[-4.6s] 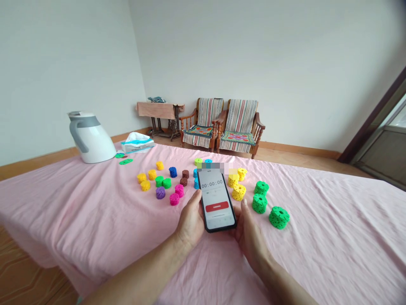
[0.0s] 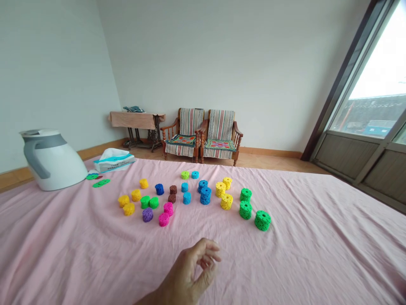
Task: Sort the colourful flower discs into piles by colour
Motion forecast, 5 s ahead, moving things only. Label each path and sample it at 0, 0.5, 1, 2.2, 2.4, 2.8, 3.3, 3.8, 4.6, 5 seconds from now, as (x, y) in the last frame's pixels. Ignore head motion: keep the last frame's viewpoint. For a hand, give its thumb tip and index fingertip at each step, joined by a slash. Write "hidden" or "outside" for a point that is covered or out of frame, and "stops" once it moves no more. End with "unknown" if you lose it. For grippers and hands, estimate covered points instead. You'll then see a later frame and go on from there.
heap of colourful flower discs: hidden hidden hidden (187, 212) (195, 212) (202, 210) (194, 209) (200, 208) (193, 209) (195, 207)
stack of large green discs: (263, 220) (263, 220) (263, 220) (261, 220) (250, 213) (230, 198) hidden hidden hidden hidden
stack of large yellow discs: (226, 202) (226, 202) (226, 202) (226, 202) (226, 202) (218, 202) hidden hidden hidden hidden
stack of large blue discs: (206, 196) (206, 196) (206, 196) (213, 195) (214, 195) hidden hidden hidden hidden hidden
stack of purple discs: (147, 214) (147, 214) hidden (168, 217) hidden hidden hidden hidden hidden hidden
left hand: (215, 262)/(218, 252) (134, 216)/(138, 192) unknown

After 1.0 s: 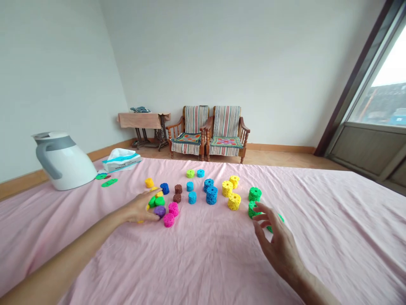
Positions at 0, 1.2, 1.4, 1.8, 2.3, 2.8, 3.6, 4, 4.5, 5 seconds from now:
heap of colourful flower discs: hidden (192, 212) (200, 211) (207, 210) (200, 209) (205, 207) (199, 209) (200, 207) (199, 207) (203, 208)
stack of large green discs: (276, 223) (272, 220) (259, 213) (237, 197) hidden hidden hidden hidden hidden hidden
stack of large yellow discs: (234, 202) (234, 202) (234, 202) (224, 202) hidden hidden hidden hidden hidden hidden
stack of large blue discs: (211, 195) (219, 194) (220, 194) hidden hidden hidden hidden hidden hidden hidden
right hand: (258, 223)/(255, 208) (266, 224)/(270, 202) (255, 218)/(254, 197) (236, 201)/(234, 190) (213, 192)/(209, 181) (236, 202)/(230, 173) (212, 185)/(211, 175) (250, 200)/(246, 183) (244, 197)/(246, 192) (213, 183)/(214, 177)

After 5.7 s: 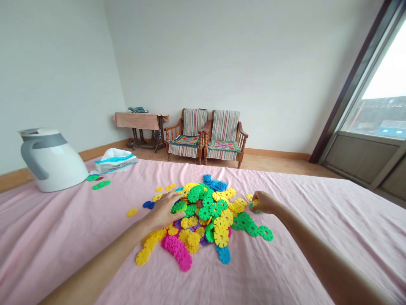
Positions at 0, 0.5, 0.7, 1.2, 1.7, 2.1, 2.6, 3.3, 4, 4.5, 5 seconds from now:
heap of colourful flower discs: (203, 214) (202, 215) (202, 216) (199, 217) (198, 213) (204, 213) (221, 214) (222, 215) (231, 219) (227, 217) (232, 221)
stack of pink discs: (178, 252) (178, 252) (178, 252) (178, 252) (178, 252) (191, 244) hidden hidden hidden hidden hidden
left hand: (183, 213)/(185, 196) (187, 215)/(184, 193) (188, 215)/(185, 195) (184, 221)/(178, 194) (156, 260)/(167, 210) (194, 252)/(194, 212) (239, 239)/(240, 208) (204, 209)/(200, 184) (232, 197)/(230, 189) (215, 177)/(211, 176) (233, 190)/(232, 187)
right hand: (253, 211)/(252, 206) (214, 182)/(216, 181) (203, 181)/(210, 171) (194, 192)/(195, 189) (195, 248)/(189, 214) (205, 237)/(201, 222) (254, 219)/(250, 212) (243, 219)/(251, 198) (247, 214)/(253, 195) (251, 216)/(254, 196) (250, 215)/(256, 197)

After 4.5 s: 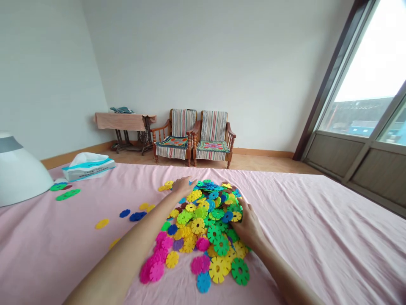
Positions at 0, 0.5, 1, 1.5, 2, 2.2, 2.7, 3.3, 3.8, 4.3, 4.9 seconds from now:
left hand: (199, 180)/(195, 179) (216, 192)/(215, 189) (190, 226)/(191, 199) (136, 269)/(148, 242) (200, 235)/(201, 221) (207, 231)/(205, 219) (206, 232)/(202, 209) (215, 244)/(216, 235) (214, 222)/(210, 234) (216, 228)/(206, 241) (214, 224)/(205, 236)
right hand: (233, 218)/(237, 198) (233, 218)/(239, 198) (230, 214)/(225, 192) (252, 248)/(243, 215) (229, 223)/(224, 202) (229, 216)/(219, 199) (228, 211)/(227, 211) (225, 225)/(229, 222) (222, 222)/(227, 231) (219, 221)/(224, 233) (220, 229)/(223, 239)

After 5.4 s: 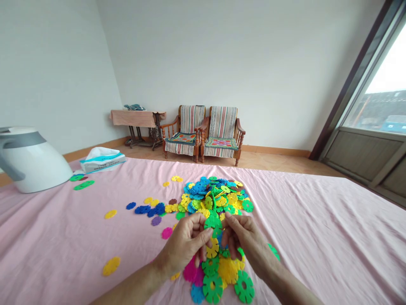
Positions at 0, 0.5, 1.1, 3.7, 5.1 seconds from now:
heap of colourful flower discs: (216, 222) (216, 222) (216, 222) (203, 225) (208, 225)
green flower disc: (213, 223) (135, 202) (82, 188) stops
right hand: (226, 211)/(223, 235) (256, 200)/(252, 209) (254, 200)/(251, 209) (225, 180)/(230, 175) (235, 194)/(231, 197)

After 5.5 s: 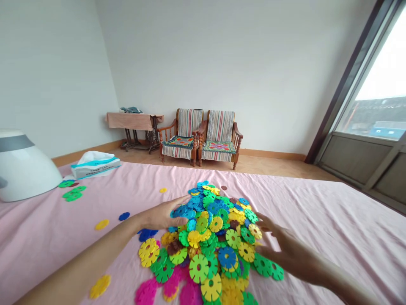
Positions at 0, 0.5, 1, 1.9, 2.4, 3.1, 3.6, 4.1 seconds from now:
heap of colourful flower discs: (209, 239) (213, 238) (209, 230) (203, 230) (204, 233) (203, 232) (210, 229) (214, 228)
left hand: (187, 222)/(193, 197) (195, 272)/(199, 218) (206, 215)/(209, 192) (191, 243)/(194, 222) (136, 236)/(144, 200) (176, 229)/(182, 205) (211, 222)/(213, 194) unknown
right hand: (259, 246)/(254, 216) (233, 284)/(235, 226) (208, 212)/(209, 194) (214, 210)/(216, 193) (230, 204)/(228, 198) (223, 243)/(223, 207) (230, 224)/(226, 204) (232, 223)/(230, 204)

